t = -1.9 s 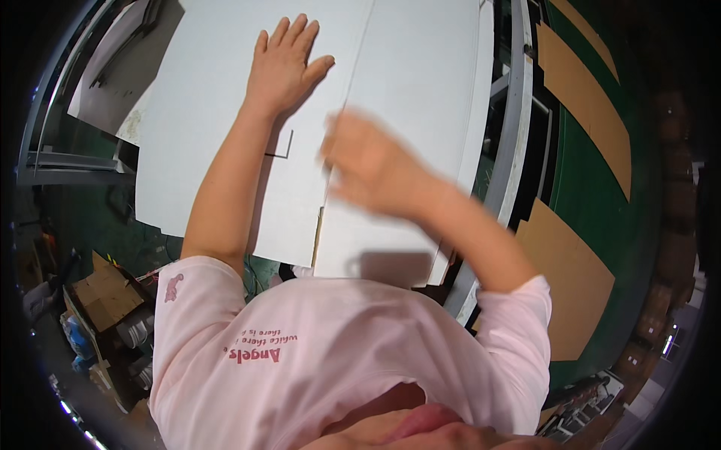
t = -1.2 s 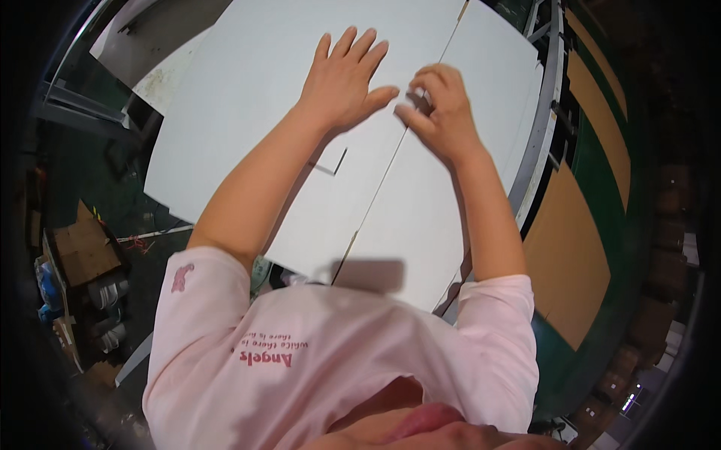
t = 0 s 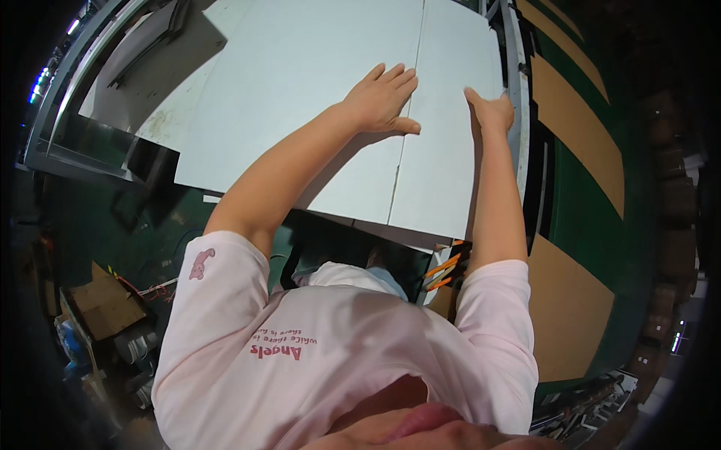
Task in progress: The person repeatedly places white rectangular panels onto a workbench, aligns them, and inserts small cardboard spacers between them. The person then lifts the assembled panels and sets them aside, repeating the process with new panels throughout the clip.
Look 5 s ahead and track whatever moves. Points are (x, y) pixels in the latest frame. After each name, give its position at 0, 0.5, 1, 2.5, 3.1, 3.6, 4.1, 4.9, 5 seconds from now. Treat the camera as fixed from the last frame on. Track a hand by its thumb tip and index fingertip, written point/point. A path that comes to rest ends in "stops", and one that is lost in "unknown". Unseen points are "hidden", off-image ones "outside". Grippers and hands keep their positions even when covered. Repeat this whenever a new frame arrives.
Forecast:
white and brown cardboard box blank: (349, 101) (356, 108) (356, 102) (342, 86) (342, 86) (342, 86) (342, 86) hidden hidden
white and brown cardboard box blank: hidden hidden hidden (548, 325) (564, 300) (555, 256) (442, 113) (386, 121) (366, 112)
left hand: (415, 128)/(415, 81) (409, 135)/(412, 89) (409, 130)/(411, 85) (330, 205)/(363, 181) (333, 208)/(364, 179) (349, 215)/(373, 184) (371, 209)/(378, 186) (399, 263)/(425, 242) (388, 252)/(410, 230)
right hand: (468, 92)/(491, 95) (508, 68)/(499, 77) (497, 62)/(495, 71) (505, 341)/(515, 339) (533, 356)/(536, 353) (542, 321)/(540, 317) (468, 223)/(466, 212) (331, 235)/(316, 235) (350, 259)/(343, 245)

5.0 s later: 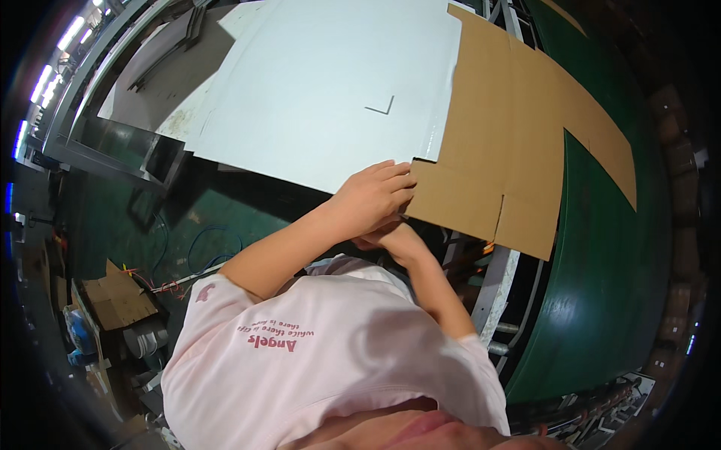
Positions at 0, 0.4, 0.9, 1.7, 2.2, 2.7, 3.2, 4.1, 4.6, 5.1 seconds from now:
white and brown cardboard box blank: (372, 96) (393, 109) (371, 100) (366, 123) (379, 136) (383, 156) (373, 126) (348, 103) hidden hidden
stack of folded white cardboard blanks: hidden hidden hidden hidden hidden hidden hidden hidden (237, 68) (169, 63)
left hand: (394, 218)/(414, 193) (394, 216)/(416, 192) (397, 218)/(414, 194) (404, 220)/(426, 189) (257, 39)/(244, 47) (248, 30)/(240, 44) (392, 193)/(410, 144) (388, 201)/(399, 171) (185, 151)/(190, 121) (132, 118)/(135, 102)
right hand: (358, 232)/(352, 220) (549, 244)/(552, 233) (452, 209)/(450, 175) (500, 121)/(510, 120) (491, 125)/(501, 126) (481, 121)/(496, 116) (487, 117)/(498, 108) (459, 101)/(442, 98) (324, 74)/(305, 74) (233, 58)/(221, 58)

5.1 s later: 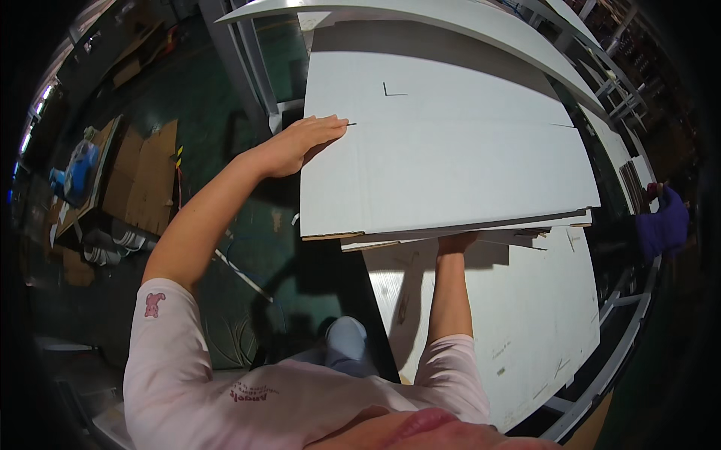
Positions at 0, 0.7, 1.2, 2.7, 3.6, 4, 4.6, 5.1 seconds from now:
left hand: (319, 146)/(346, 130) (307, 62)/(316, 53) (309, 59)/(316, 51) (293, 23)/(306, 15) (278, 35)/(287, 28) (278, 139)/(279, 145) (378, 297)/(384, 299) (436, 367)/(441, 366)
right hand: (484, 215)/(474, 193) (454, 112)/(450, 108) (448, 122)/(445, 121) outside outside (272, 295)/(286, 299) (327, 385)/(341, 389) outside

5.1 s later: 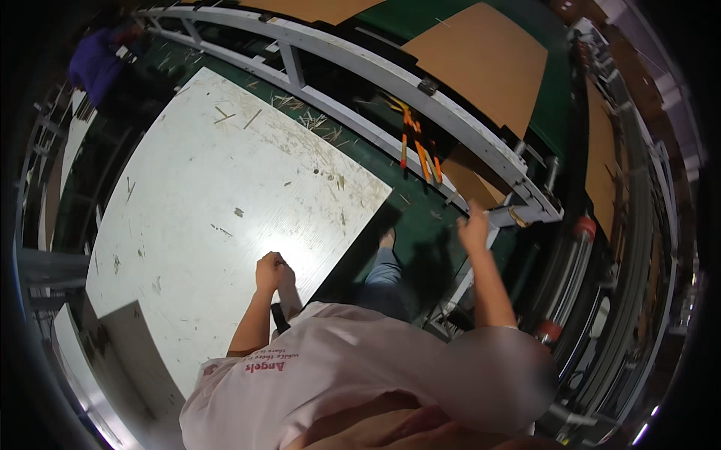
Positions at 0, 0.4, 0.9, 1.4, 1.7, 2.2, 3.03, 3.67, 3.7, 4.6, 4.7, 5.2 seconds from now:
white and brown cardboard box blank: (482, 67) (441, 33) (368, 1) (274, 162) (259, 171) (274, 164) (253, 173) (246, 173) (244, 173) (260, 139) (254, 240) (254, 240)
white and brown cardboard box blank: hidden hidden hidden hidden hidden hidden (381, 53) (381, 53) (381, 53) outside outside (275, 65)
left hand: (282, 267)/(280, 259) (289, 307)/(282, 304) (317, 179)/(304, 184) (246, 265)/(249, 268) (285, 235)/(270, 225) (342, 219)/(328, 202) (343, 214)/(324, 194) (344, 210)/(330, 193) (344, 210)/(331, 194) (338, 224)/(323, 203) (339, 226)/(324, 204) (340, 210)/(324, 194)
right hand: (459, 220)/(471, 202) (462, 97)/(465, 82) (394, 57)/(373, 50) (341, 188)/(331, 186) (321, 214)/(323, 215) (370, 113)/(373, 105) (302, 175)/(301, 167) (290, 106)/(299, 112) (290, 106)/(301, 112) (379, 41)/(379, 37) (368, 32)/(366, 28) (348, 36)/(336, 35)

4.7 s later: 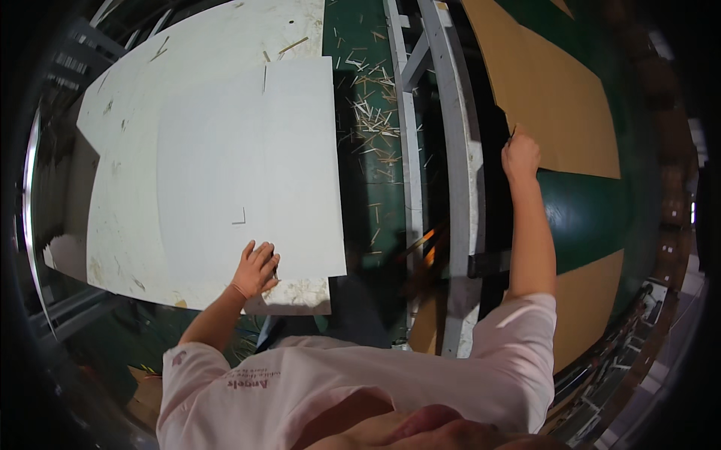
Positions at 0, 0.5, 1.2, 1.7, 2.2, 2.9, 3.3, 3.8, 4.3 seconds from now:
white and brown cardboard box blank: (552, 96) (230, 197) (217, 220) (239, 215) (232, 216) (230, 206) (207, 211) (217, 199) (231, 154)
left hand: (275, 283)/(277, 257) (289, 269)/(288, 247) (264, 309)/(258, 290) (269, 287)/(263, 253) (267, 287)/(263, 261) (287, 285)/(284, 262) (285, 285)/(283, 256) (223, 201)/(207, 184) (223, 207)/(205, 189)
right hand: (511, 141)/(516, 132) (409, 266)/(413, 211) (270, 265)/(269, 252) (304, 227)/(310, 219) (295, 178)/(302, 178) (374, 170)/(379, 157) (277, 200)/(286, 174) (256, 184)/(257, 176) (262, 143)/(274, 139)

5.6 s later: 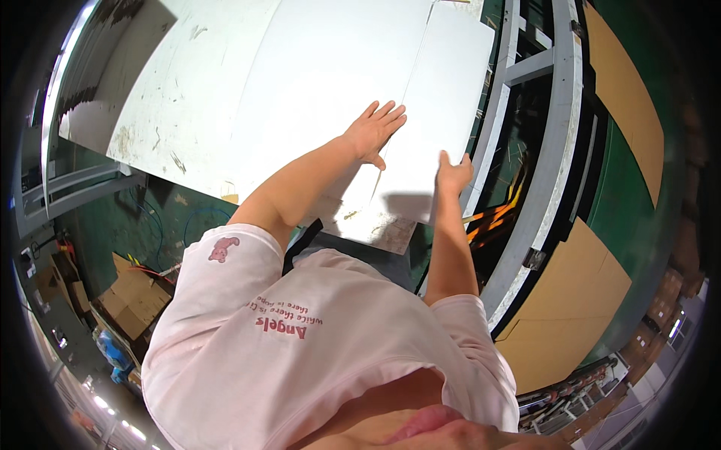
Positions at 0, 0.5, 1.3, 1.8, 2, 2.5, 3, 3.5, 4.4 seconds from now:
white and brown cardboard box blank: (360, 101) (363, 105) (416, 126) (424, 123) (424, 123) (424, 123) (424, 123) hidden hidden
white and brown cardboard box blank: hidden hidden (551, 340) (529, 313) (532, 327) (563, 375) (567, 238) (442, 148) (371, 118)
left hand: (380, 165)/(404, 117) (381, 164)/(406, 115) (357, 195)/(372, 171) (351, 155)/(358, 143) (367, 175)/(376, 163) (367, 178)/(380, 164) (350, 174)/(359, 158) (368, 199)/(370, 182) (367, 212)/(374, 192)
right hand: (438, 150)/(465, 155) (463, 154)/(460, 156) (441, 199)/(465, 193) (421, 394)/(431, 405) (447, 399)/(457, 401) (525, 432)/(524, 430) (540, 291)/(537, 282) (379, 215)/(382, 201) (424, 213)/(421, 208)

